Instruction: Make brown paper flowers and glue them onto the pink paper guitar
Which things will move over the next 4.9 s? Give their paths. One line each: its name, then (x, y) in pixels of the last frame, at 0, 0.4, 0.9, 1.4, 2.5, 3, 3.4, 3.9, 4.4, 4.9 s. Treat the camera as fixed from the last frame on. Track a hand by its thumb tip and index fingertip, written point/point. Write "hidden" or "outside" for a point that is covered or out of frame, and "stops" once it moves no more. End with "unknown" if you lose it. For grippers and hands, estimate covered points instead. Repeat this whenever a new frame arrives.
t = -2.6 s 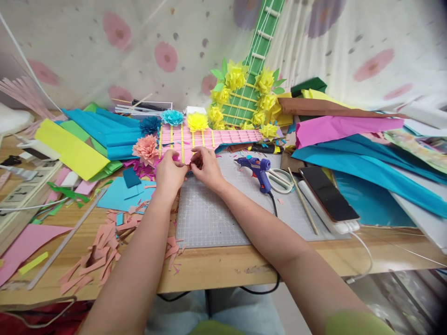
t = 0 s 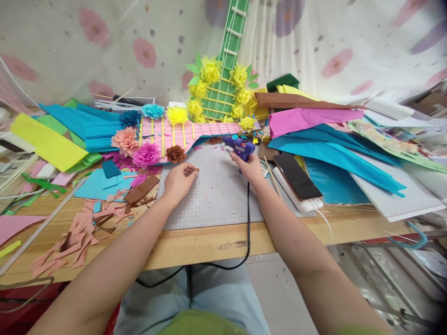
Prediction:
blue hot glue gun: (242, 149) (224, 162) (224, 165) (223, 166) (230, 155) stops
small brown paper petal: (189, 171) (193, 170) (194, 171) (195, 171) (195, 158) (145, 143) (146, 149) hidden hidden hidden
left hand: (197, 172)/(195, 171) (195, 171)/(192, 173) (195, 172)/(192, 174) (196, 172)/(193, 174) (192, 159)/(191, 159) (147, 143)/(143, 143) (150, 152)/(140, 146) (163, 158)/(156, 152) (168, 161)/(161, 154) (168, 160)/(161, 155)
right hand: (229, 154)/(233, 156) (218, 170)/(220, 171) (217, 173)/(222, 174) (217, 176)/(218, 174) (222, 159)/(228, 167) (214, 152)/(228, 135) (165, 160)/(168, 138) (174, 154)/(180, 135) stops

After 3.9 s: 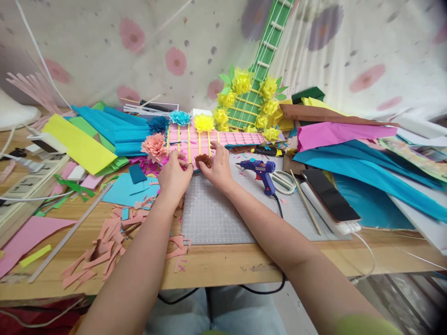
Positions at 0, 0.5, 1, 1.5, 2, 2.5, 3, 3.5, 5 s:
left hand: (191, 165)/(185, 159) (195, 168)/(188, 161) (195, 168)/(187, 162) (195, 168)/(189, 162) (195, 168)/(190, 161) (192, 170)/(188, 161) (193, 168)/(184, 161) (192, 169)/(184, 159) (164, 128)/(166, 127)
right hand: (202, 162)/(209, 143) (202, 162)/(207, 144) (202, 162)/(207, 145) (202, 162)/(207, 146) (202, 162)/(207, 146) (201, 161)/(207, 145) (201, 161)/(208, 146) (201, 161)/(207, 146) (291, 155)/(274, 164)

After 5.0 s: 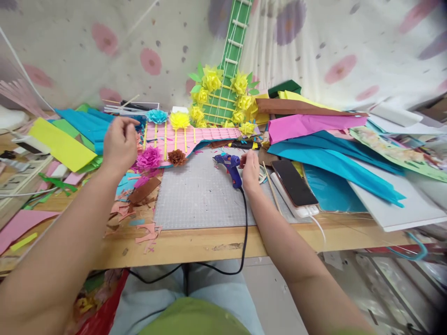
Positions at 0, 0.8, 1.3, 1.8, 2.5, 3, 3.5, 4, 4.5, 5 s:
white-handled scissors: (261, 172) (244, 163) (244, 159) (204, 156) (203, 184) (201, 181) stops
folded brown paper strip: (145, 190) (149, 186) (158, 188) (160, 190) (162, 195) (163, 198) (165, 194) (166, 193) (168, 190) (170, 190)
left hand: (131, 129)/(134, 127) (149, 192)/(146, 189) (167, 183)/(158, 174) (164, 182)/(164, 179) (171, 188)/(170, 183) (175, 190)/(175, 186) (175, 189)/(177, 187) (174, 182)/(177, 184) (173, 190)/(176, 188) (172, 191)/(175, 189)
right hand: (252, 148)/(242, 158) (250, 170)/(248, 163) (244, 164)/(249, 159) (205, 173)/(210, 157) (191, 204)/(203, 197) (188, 205)/(200, 199) (188, 202)/(200, 197) (188, 200)/(203, 196) stops

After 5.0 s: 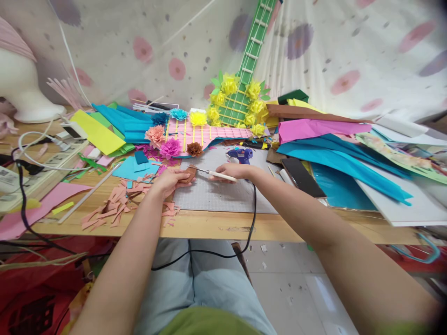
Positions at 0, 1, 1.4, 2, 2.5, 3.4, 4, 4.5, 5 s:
left hand: (190, 176)/(194, 174) (190, 170)/(184, 166) (191, 170)/(185, 168) (191, 170)/(186, 166) (192, 173)/(187, 169) (178, 160)/(171, 158) (185, 165)/(174, 155) (187, 166)/(176, 155) (187, 165)/(178, 156)

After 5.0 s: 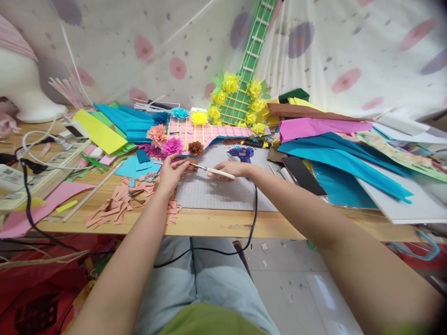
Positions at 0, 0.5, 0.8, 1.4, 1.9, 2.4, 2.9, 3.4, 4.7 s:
white-handled scissors: (211, 170) (211, 171) (211, 171) (212, 156) (207, 161) (217, 157) (215, 157) (213, 159) (221, 155)
left hand: (189, 163)/(180, 155) (190, 168)/(177, 159) (189, 168)/(176, 159) (189, 168)/(177, 158) (192, 172)/(181, 162) (198, 168)/(187, 161) (192, 165)/(183, 162) (194, 170)/(180, 163) (204, 168)/(190, 164)
right hand: (205, 178)/(218, 178) (205, 179)/(220, 179) (205, 180)/(221, 178) (199, 165)/(208, 165) (195, 173)/(202, 166) (198, 167)/(209, 163) (198, 170)/(208, 165) (197, 173)/(205, 168) (203, 161)/(212, 164)

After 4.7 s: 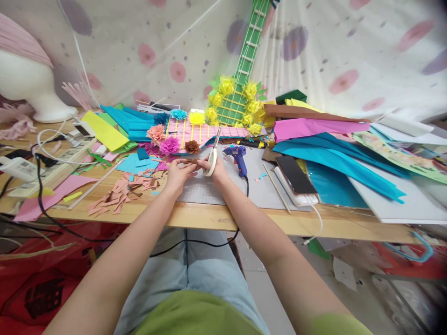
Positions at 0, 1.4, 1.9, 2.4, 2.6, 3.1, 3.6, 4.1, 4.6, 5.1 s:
white-handled scissors: (214, 154) hidden (205, 168) (209, 166) (210, 168) (214, 166) (219, 167) (223, 167) (217, 156) (224, 151)
folded brown paper strip: (191, 165) (186, 159) (190, 161) (193, 161) (193, 161) (195, 159) (199, 157) (201, 159) (201, 157) (203, 152)
left hand: (197, 165)/(185, 161) (180, 155)/(173, 158) (192, 158)/(182, 161) (195, 158)/(186, 162) (196, 159)/(187, 162) (198, 157)/(190, 158) (203, 159)/(192, 157) (204, 163)/(191, 157) (202, 158)/(190, 150) (201, 155)/(191, 154)

